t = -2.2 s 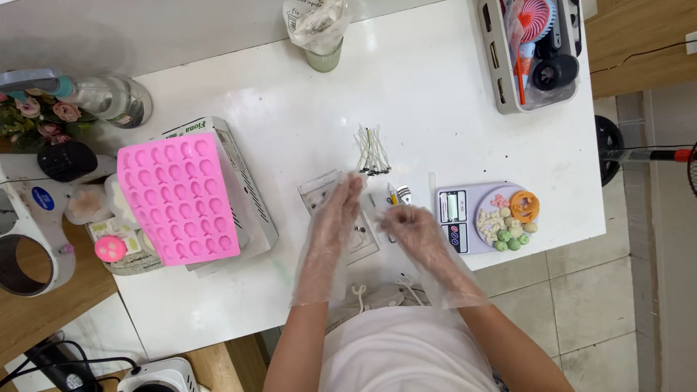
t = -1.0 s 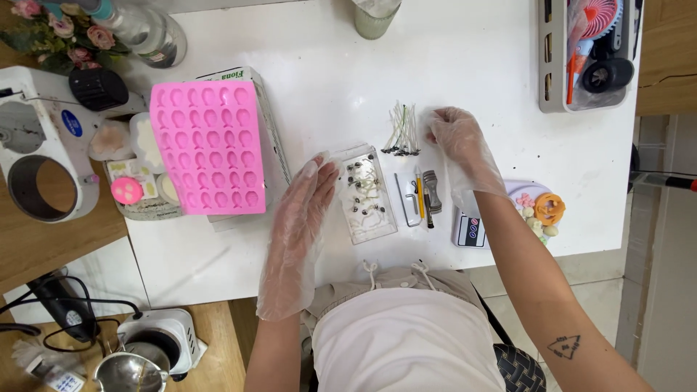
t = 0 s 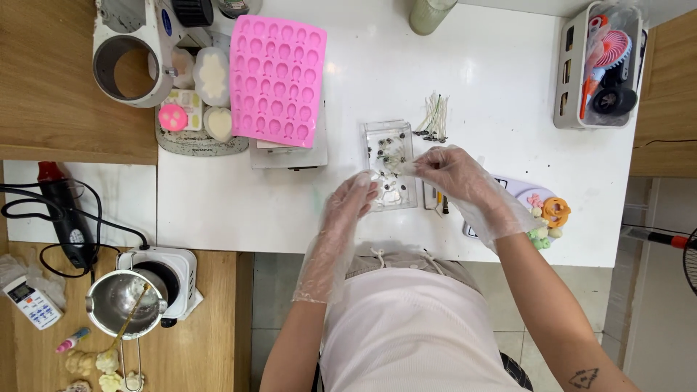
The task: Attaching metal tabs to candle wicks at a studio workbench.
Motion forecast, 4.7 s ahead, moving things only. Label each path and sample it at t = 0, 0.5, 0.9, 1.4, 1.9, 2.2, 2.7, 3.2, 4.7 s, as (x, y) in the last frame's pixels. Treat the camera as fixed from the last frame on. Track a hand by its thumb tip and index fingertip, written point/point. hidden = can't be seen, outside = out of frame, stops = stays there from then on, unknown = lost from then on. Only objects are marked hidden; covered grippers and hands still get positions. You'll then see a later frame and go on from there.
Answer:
white candle wick: (403, 168) (409, 192) (418, 198) (437, 195) (461, 143) (457, 119) (460, 117) hidden hidden
left hand: (363, 179)/(365, 175) (402, 196)/(400, 194) (407, 200)/(403, 198) (432, 207)/(431, 207) (435, 188)/(431, 159) (395, 186)/(391, 165) (400, 174)/(394, 160) (379, 179)/(377, 166) (411, 175)/(415, 175)
right hand: (415, 172)/(416, 173) (417, 194)/(422, 197) (422, 200)/(425, 204) (437, 193)/(434, 198) (464, 143)/(466, 147) (457, 120)/(470, 121) (467, 104)/(468, 119) (473, 108)/(471, 108) (420, 158)/(417, 159)

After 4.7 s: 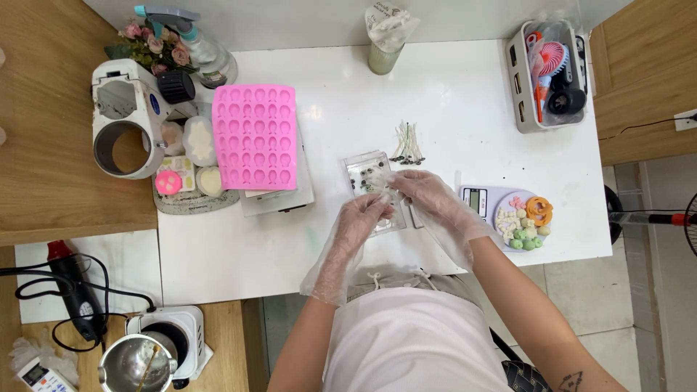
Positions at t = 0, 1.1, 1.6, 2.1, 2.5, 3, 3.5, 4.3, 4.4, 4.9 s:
white candle wick: (386, 188) (423, 161) (418, 138) (420, 137) (424, 138) hidden hidden hidden hidden hidden
white candle wick: hidden hidden hidden hidden hidden hidden hidden (390, 199) (385, 198) (378, 191)
left hand: (386, 200)/(390, 199) (412, 204)/(410, 216) (390, 202)/(391, 210) (381, 203)/(384, 210) (377, 207)/(380, 215) (356, 216)/(339, 231) (371, 225)/(354, 238) (377, 201)/(375, 197) (372, 199)/(368, 190) (369, 195)/(364, 186)
right hand: (391, 183)/(390, 184) (426, 160)/(428, 163) (417, 130)/(426, 135) (420, 126)/(429, 132) (430, 123)/(434, 127) (401, 156)/(399, 153) (378, 184)/(391, 171) (401, 205)/(403, 202) (400, 204)/(403, 200) (385, 196)/(386, 191)

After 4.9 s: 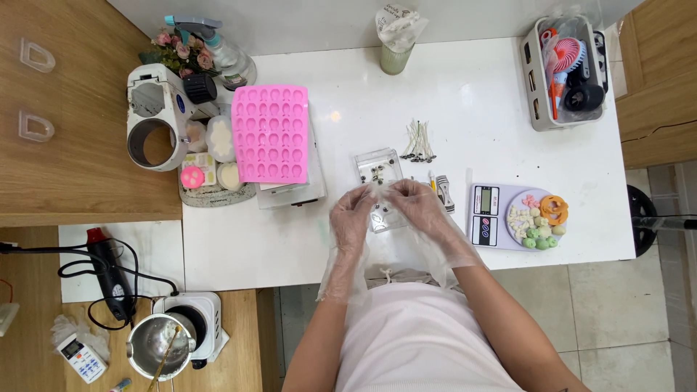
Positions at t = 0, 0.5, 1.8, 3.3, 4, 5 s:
white candle wick: (380, 191) (387, 193) (398, 192) (414, 200) (418, 137) hidden
left hand: (371, 195)/(367, 187) (382, 201)/(377, 203) (397, 205)/(393, 209) (407, 217)/(403, 218) (384, 208)/(379, 209) (353, 217)/(350, 215)
right hand: (386, 195)/(388, 191) (393, 191)/(403, 197) (403, 185)/(398, 189) (422, 195)/(423, 201) (422, 130)/(425, 130) (377, 179)/(367, 173)

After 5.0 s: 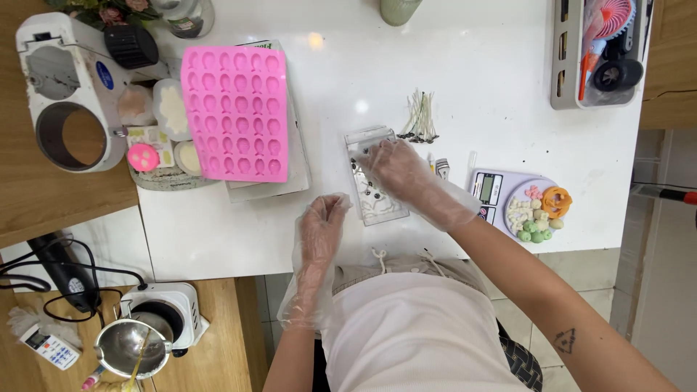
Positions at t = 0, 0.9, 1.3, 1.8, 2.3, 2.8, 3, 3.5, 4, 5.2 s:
white candle wick: hidden (383, 186) (384, 193) (379, 192) (381, 190) (431, 150) (431, 138) (415, 137) hidden hidden
left hand: (345, 204)/(341, 201) (377, 182)/(383, 178) (376, 188)/(384, 182) (375, 168)/(382, 174) (375, 172)/(378, 167) (341, 159)/(348, 148) (344, 168)/(351, 159) (338, 166)/(346, 158) (316, 180)/(323, 168) (373, 197)/(375, 190)
right hand: (373, 160)/(361, 152) (389, 195)/(385, 196) (382, 202)/(381, 205) (389, 195)/(382, 204) (393, 199)/(388, 207) (437, 152)/(435, 158) (440, 136)/(440, 143) (419, 140)/(425, 146) (434, 149)/(436, 146) (381, 212)/(388, 200)

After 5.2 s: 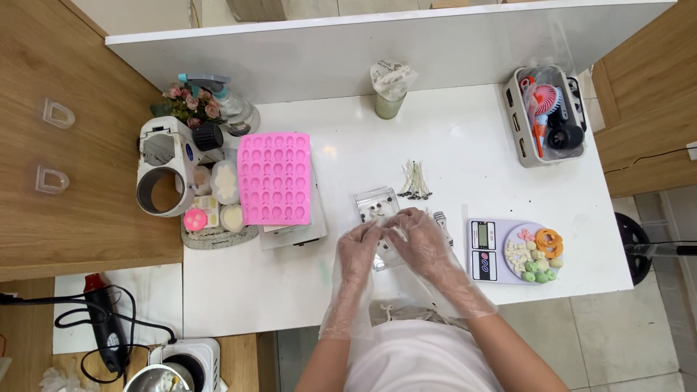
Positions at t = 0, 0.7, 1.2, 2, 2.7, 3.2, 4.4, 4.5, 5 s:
white candle wick: (381, 224) (388, 226) (426, 201) (407, 176) hidden hidden hidden hidden hidden
left hand: (379, 227)/(381, 223) (382, 221)/(386, 223) (342, 208)/(346, 206) (346, 217)/(347, 216) (338, 231)/(340, 227) (339, 244)/(341, 240) (365, 260)/(367, 259) (366, 264)/(367, 263) (380, 262)/(380, 260)
right hand: (385, 233)/(390, 225) (397, 236)/(403, 239) (428, 204)/(428, 210) (411, 177)/(419, 185) (386, 217)/(389, 210) (391, 229)/(397, 222) (378, 236)/(398, 236) (384, 226)/(388, 225) (372, 218)/(383, 214)

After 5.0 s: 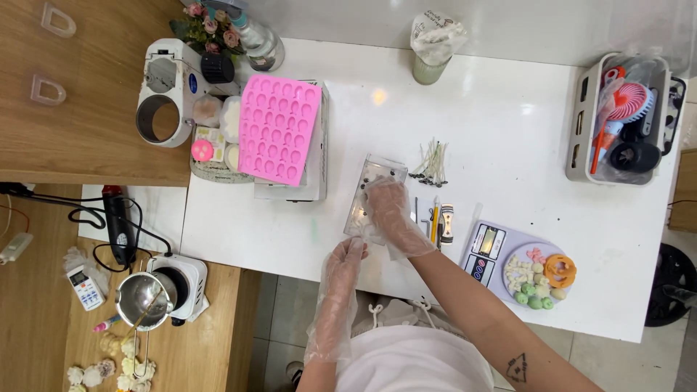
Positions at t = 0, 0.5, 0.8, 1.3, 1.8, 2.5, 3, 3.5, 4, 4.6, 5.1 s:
left hand: (358, 241)/(361, 239) (357, 214)/(364, 214) (366, 208)/(372, 203) (358, 226)/(355, 210) (358, 209)/(361, 201) (370, 213)/(363, 203) (362, 215)/(355, 205) (368, 219)/(371, 209) (361, 213)/(366, 209) (352, 201)/(359, 198) (330, 194)/(346, 189)
right hand: (363, 195)/(376, 193) (379, 216)/(379, 211) (379, 208)/(383, 204) (370, 215)/(363, 213) (363, 215)/(367, 209) (383, 205)/(382, 220) (373, 205)/(379, 220) (366, 215)/(371, 213) (365, 218)/(373, 221) (364, 218)/(374, 225) (379, 217)/(378, 225)

